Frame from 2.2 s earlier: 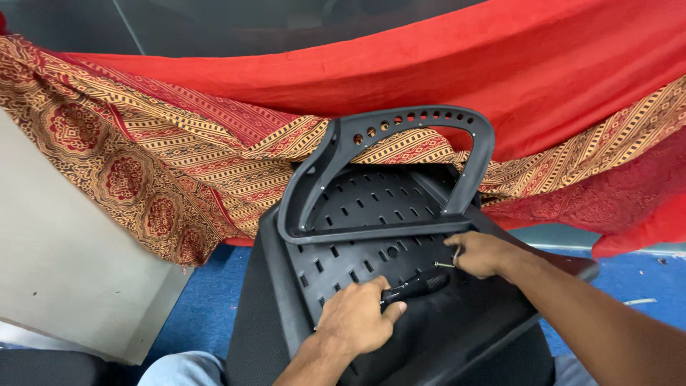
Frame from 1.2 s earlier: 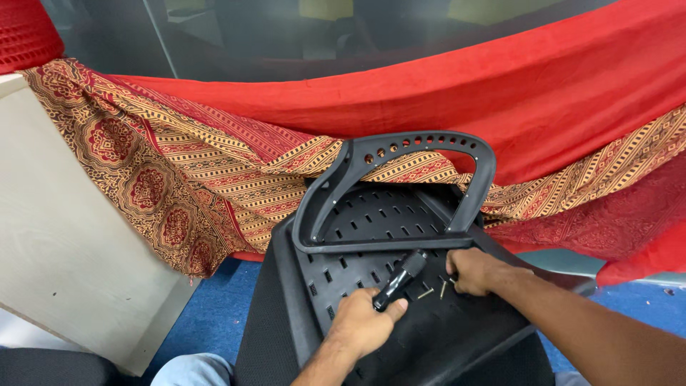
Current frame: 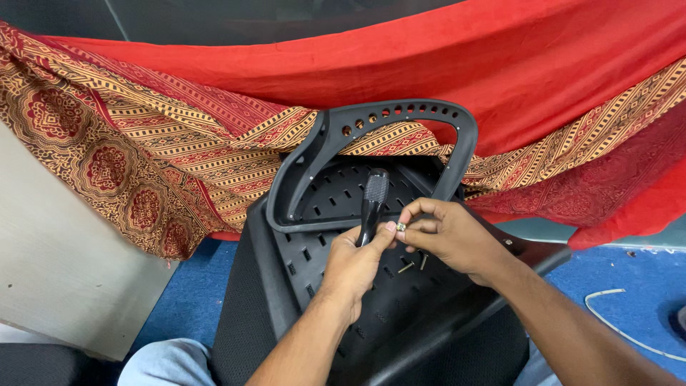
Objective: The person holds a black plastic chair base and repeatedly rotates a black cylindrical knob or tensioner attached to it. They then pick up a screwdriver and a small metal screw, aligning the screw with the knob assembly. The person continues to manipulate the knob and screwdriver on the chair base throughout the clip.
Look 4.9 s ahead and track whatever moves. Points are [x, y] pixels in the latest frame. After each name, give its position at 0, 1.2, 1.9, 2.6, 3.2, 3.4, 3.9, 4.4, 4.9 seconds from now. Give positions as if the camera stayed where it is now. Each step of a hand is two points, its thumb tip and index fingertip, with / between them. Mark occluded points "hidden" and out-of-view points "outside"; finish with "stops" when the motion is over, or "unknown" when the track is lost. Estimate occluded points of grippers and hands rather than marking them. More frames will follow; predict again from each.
black-handled screwdriver: [370, 218] [386, 244] [373, 234] [370, 220] [365, 216] [353, 225] [329, 281] [328, 314] [330, 317]
small metal screw: [401, 227] [420, 264] [396, 248] [395, 237] [389, 238] [378, 249] [347, 311] [345, 358] [341, 360]
left hand: [389, 224]/[396, 233] [408, 257]/[396, 271] [403, 254]/[387, 251] [400, 243]/[384, 233] [394, 244]/[376, 229] [385, 256]/[366, 241] [352, 316]/[340, 307] [351, 369]/[334, 343] [344, 373]/[332, 346]
right hand: [398, 234]/[399, 229] [423, 265]/[426, 257] [399, 249]/[396, 244] [399, 240]/[396, 231] [393, 242]/[380, 235] [383, 251]/[374, 246] [343, 315]/[347, 310] [346, 361]/[341, 351] [346, 360]/[336, 348]

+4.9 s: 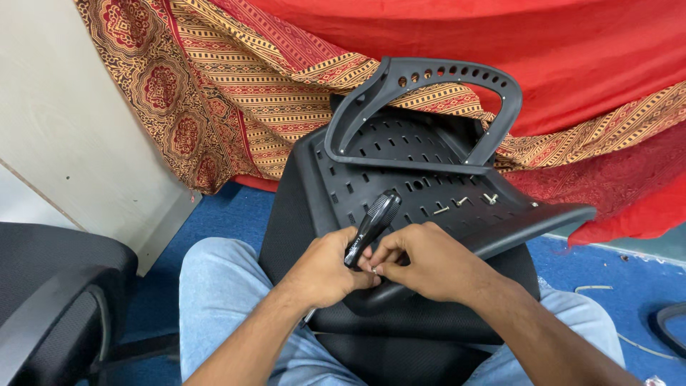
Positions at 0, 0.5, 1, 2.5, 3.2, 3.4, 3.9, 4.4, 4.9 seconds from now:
black-handled screwdriver: [366, 236] [369, 238] [369, 234] [414, 178] [408, 176] [403, 177] [390, 187] [400, 188] [396, 186]
small metal screw: [374, 271] [378, 277] [380, 276] [381, 277] [381, 280] [380, 279] [380, 287] [381, 290] [375, 293]
left hand: [375, 284]/[365, 262] [379, 288]/[373, 265] [383, 286]/[384, 261] [378, 287]/[380, 266] [379, 283]/[383, 274] [381, 283]/[384, 274] [377, 282]/[383, 275] [383, 282]/[391, 267] [413, 224]/[403, 196]
right hand: [380, 270]/[370, 262] [384, 281]/[379, 271] [385, 282]/[380, 268] [417, 168]/[418, 139] [404, 168]/[416, 139] [397, 173]/[417, 135] [396, 190]/[413, 110] [397, 184]/[424, 116] [384, 183]/[410, 108]

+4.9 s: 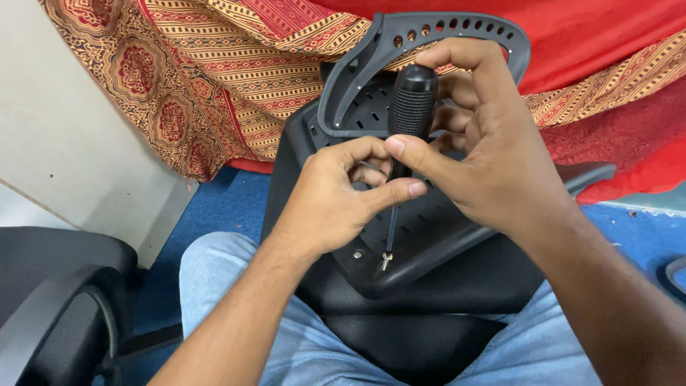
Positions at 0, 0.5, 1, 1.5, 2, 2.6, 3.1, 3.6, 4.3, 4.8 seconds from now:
black-handled screwdriver: [406, 150] [409, 152] [416, 151] [422, 151] [422, 152] [410, 151] [407, 149] stops
left hand: [423, 191]/[412, 163] [412, 191]/[402, 166] [436, 188]/[395, 174] [439, 194]/[391, 181] [436, 191]/[396, 182] [420, 182]/[427, 175] [431, 187]/[415, 170] [422, 186]/[405, 155] [418, 187]/[402, 169] [420, 189]/[396, 165]
right hand: [393, 145]/[424, 59] [412, 135]/[437, 43] [415, 135]/[435, 59] [418, 135]/[439, 63] [418, 137]/[453, 70] [427, 129]/[441, 65] [402, 128]/[419, 60] [409, 121]/[421, 57] [418, 112]/[410, 63] [404, 119]/[406, 66]

